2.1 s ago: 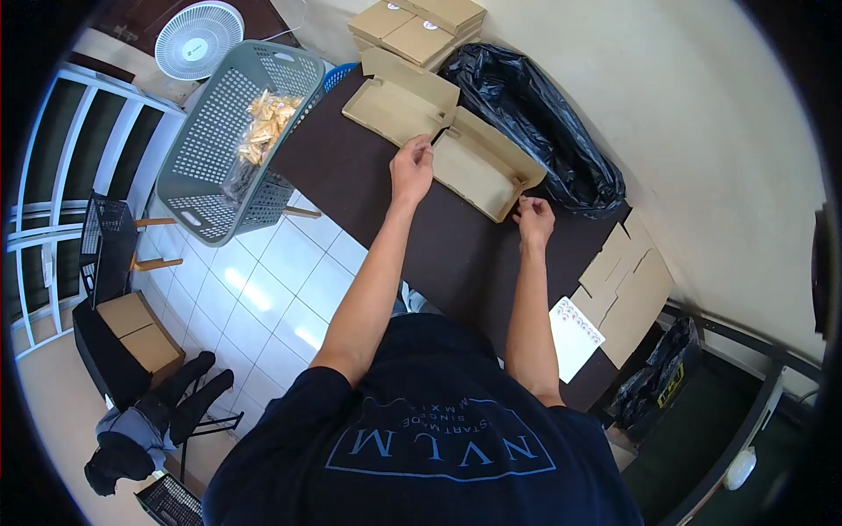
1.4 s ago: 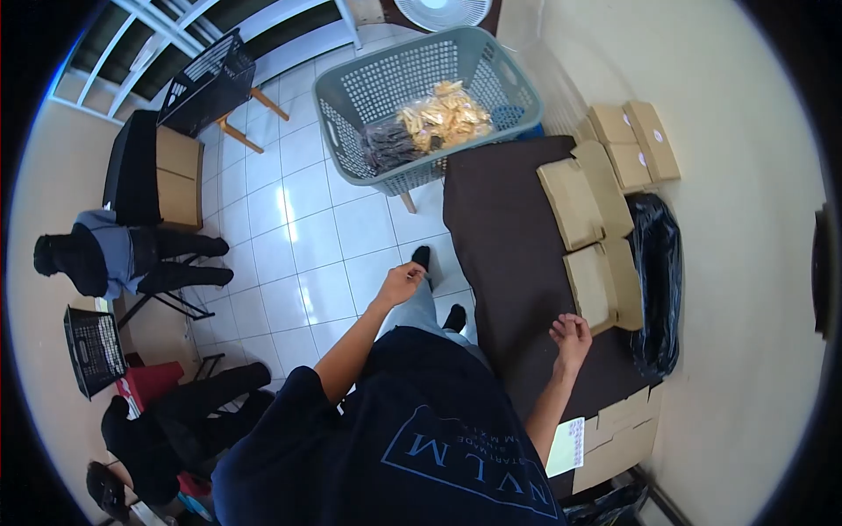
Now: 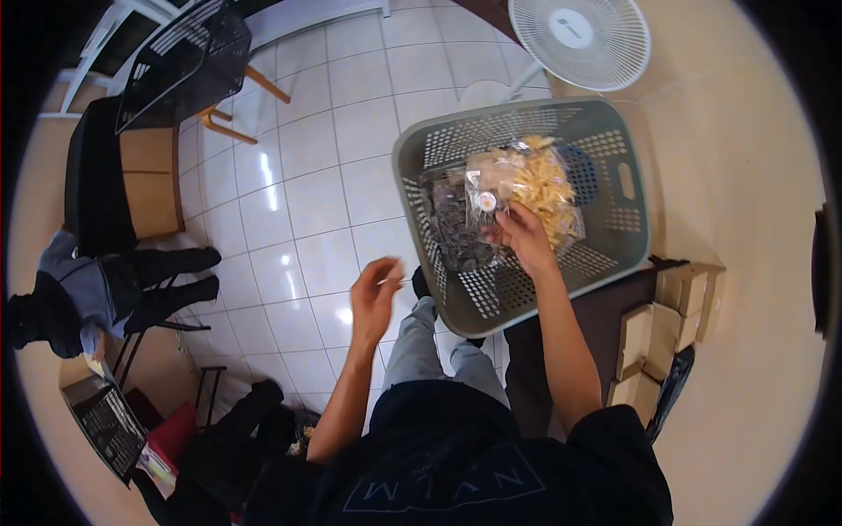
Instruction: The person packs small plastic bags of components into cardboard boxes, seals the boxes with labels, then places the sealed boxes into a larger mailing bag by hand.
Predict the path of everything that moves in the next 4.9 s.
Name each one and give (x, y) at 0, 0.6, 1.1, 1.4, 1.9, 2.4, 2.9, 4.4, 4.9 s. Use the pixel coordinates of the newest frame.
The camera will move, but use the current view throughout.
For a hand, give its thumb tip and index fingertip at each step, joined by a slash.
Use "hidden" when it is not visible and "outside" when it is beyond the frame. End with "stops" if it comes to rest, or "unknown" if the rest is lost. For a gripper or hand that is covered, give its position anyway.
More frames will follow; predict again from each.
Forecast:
small zip bag of dark pieces: (487, 204) (604, 381) (613, 427) (613, 436) (610, 438) (596, 450) (595, 420) (614, 398) (617, 402)
left hand: (398, 270)/(396, 260) (603, 393)/(607, 383) (613, 437)/(617, 430) (619, 442)/(623, 434) (613, 439)/(613, 438) (610, 448)/(602, 449) (609, 419)/(604, 418) (567, 392)/(572, 379) (548, 357)/(549, 343)
right hand: (500, 214)/(493, 207) (611, 402)/(609, 389) (618, 440)/(620, 432) (617, 446)/(619, 439) (622, 449)/(625, 443) (612, 456)/(610, 454) (605, 451)/(605, 450) (620, 408)/(621, 406) (617, 412)/(621, 407)

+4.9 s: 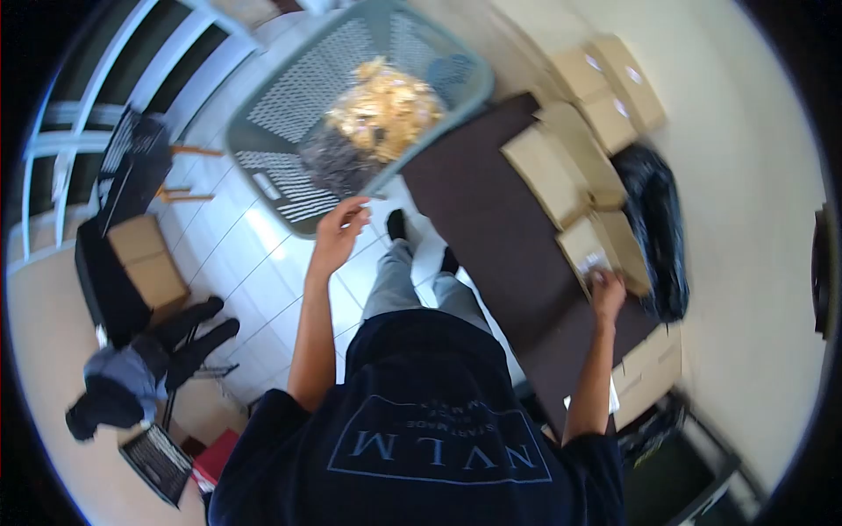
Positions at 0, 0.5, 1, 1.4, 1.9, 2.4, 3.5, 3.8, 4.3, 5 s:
small zip bag of dark pieces: hidden hidden hidden (323, 137) (342, 121) (502, 224) (552, 289) (578, 320) (601, 367) (602, 374)
left hand: (364, 213)/(366, 201) (302, 135)/(305, 137) (329, 144)/(329, 129) (325, 146)/(321, 138) (329, 138)/(338, 127) (483, 237)/(479, 209) (549, 280)/(554, 252) (575, 311)/(582, 282) (603, 360)/(613, 336) (598, 360)/(605, 334)
right hand: (597, 278)/(600, 270) (601, 279)/(608, 271) (532, 322)/(535, 318) (525, 293)/(526, 294) (411, 157)/(413, 147) (515, 227)/(514, 214) (569, 293)/(574, 283) (596, 325)/(606, 307) (611, 371)/(637, 336) (611, 378)/(644, 365)

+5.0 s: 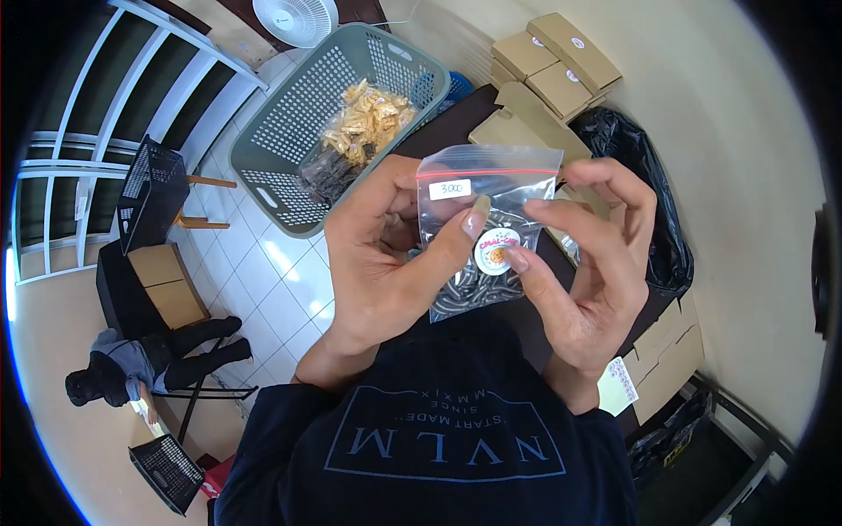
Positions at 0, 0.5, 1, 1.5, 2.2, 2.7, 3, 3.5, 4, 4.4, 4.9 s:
small zip bag of dark pieces: (483, 233) (492, 246) (466, 198) (487, 221) (446, 279) (432, 228) (488, 265) (574, 221) (562, 215) stops
left hand: (471, 217)/(461, 180) (488, 234)/(487, 199) (447, 175)/(447, 163) (481, 189)/(484, 194) (464, 246)/(452, 267) (436, 195)/(434, 215) (499, 255)/(510, 234) (448, 235)/(452, 213) (427, 236)/(432, 221) (395, 230)/(399, 216) (313, 177)/(320, 175)
right hand: (512, 250)/(533, 213) (529, 233)/(528, 219) (528, 247)/(530, 254) (511, 210)/(510, 203) (470, 264)/(473, 261) (499, 297)/(506, 292) (502, 267)/(503, 252) (584, 220)/(584, 213) (576, 223)/(582, 215) (562, 219)/(567, 215) (540, 200)/(540, 205)

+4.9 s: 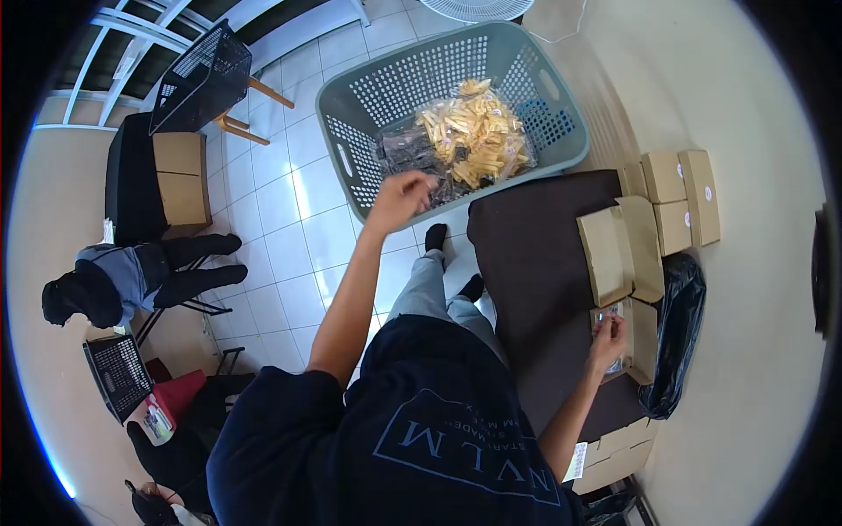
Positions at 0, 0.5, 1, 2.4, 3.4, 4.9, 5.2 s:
small zip bag of dark pieces: hidden hidden hidden (599, 375) (579, 375) (567, 378) (558, 390)
left hand: (428, 186)/(433, 186) (417, 143)/(414, 144) (420, 146)/(416, 139) (580, 374)/(590, 362) (568, 367)/(575, 357) (560, 360)/(558, 359) (551, 366)/(548, 365)
right hand: (609, 313)/(606, 316) (539, 279)/(535, 290) (531, 292)/(525, 302) (603, 376)/(603, 365) (578, 375)/(583, 364) (571, 380)/(575, 370) (563, 381)/(563, 376)

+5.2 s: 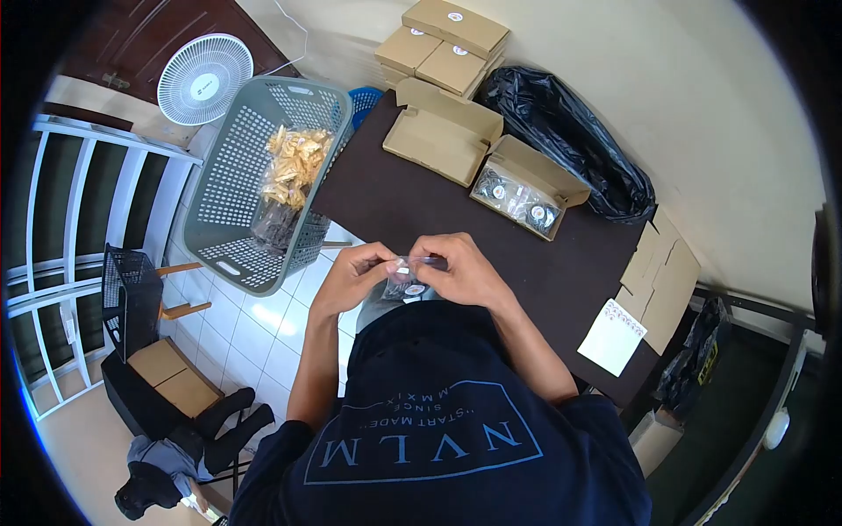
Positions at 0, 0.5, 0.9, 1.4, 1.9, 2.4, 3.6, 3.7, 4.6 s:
small zip bag of dark pieces: (408, 280) (396, 266) (399, 250) (529, 189) (524, 195) stops
small zip bag of dark pieces: hidden hidden hidden hidden hidden hidden (266, 220) (250, 211) (352, 184)
left hand: (400, 269)/(400, 270) (379, 241)/(383, 246) (374, 225)/(380, 225) (316, 206)/(320, 188) (290, 257)/(296, 252) (230, 207)/(236, 203) (268, 232)/(270, 234) (257, 219)/(256, 218) (337, 200)/(329, 183)
right hand: (417, 269)/(419, 265) (422, 265)/(426, 265) (441, 269)/(445, 223) (525, 200)/(529, 193) (525, 204)/(547, 202) (521, 202)/(531, 198) (454, 225)/(459, 227) (424, 206)/(429, 209) (346, 190)/(341, 183)

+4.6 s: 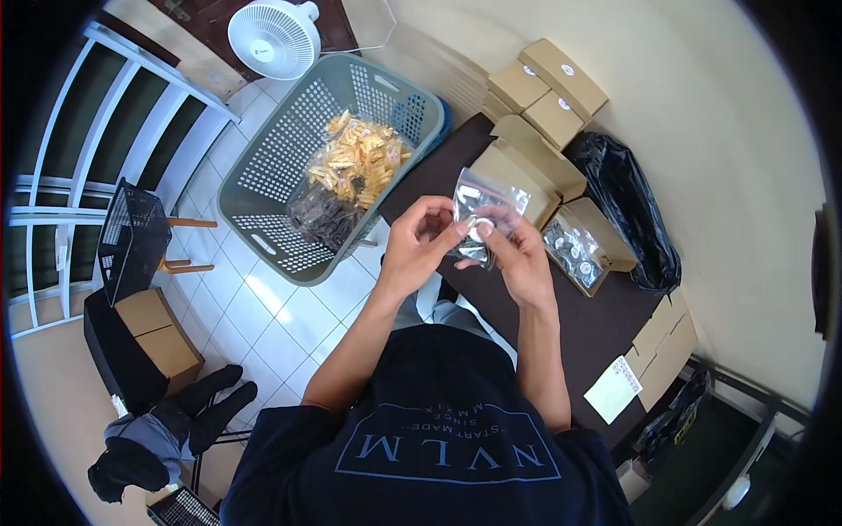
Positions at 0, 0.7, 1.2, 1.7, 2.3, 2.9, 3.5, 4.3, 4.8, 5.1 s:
small zip bag of dark pieces: (485, 220) (518, 268) (519, 267) (524, 271) (524, 275) (520, 285) (511, 292) (479, 309) (490, 262) (513, 230)
left hand: (465, 229)/(456, 208) (523, 259)/(518, 242) (515, 262)/(510, 250) (521, 262)/(515, 257) (520, 262)/(517, 251) (513, 267)/(513, 258) (498, 269)/(497, 275) (466, 282)/(466, 285) (459, 255)/(468, 251) (410, 250)/(415, 245)
right hand: (483, 225)/(473, 214) (519, 283)/(518, 265) (518, 282)/(516, 258) (520, 283)/(520, 263) (526, 284)/(526, 261) (535, 283)/(529, 267) (522, 296)/(519, 288) (508, 308)/(508, 306) (510, 272)/(504, 263) (529, 230)/(524, 228)

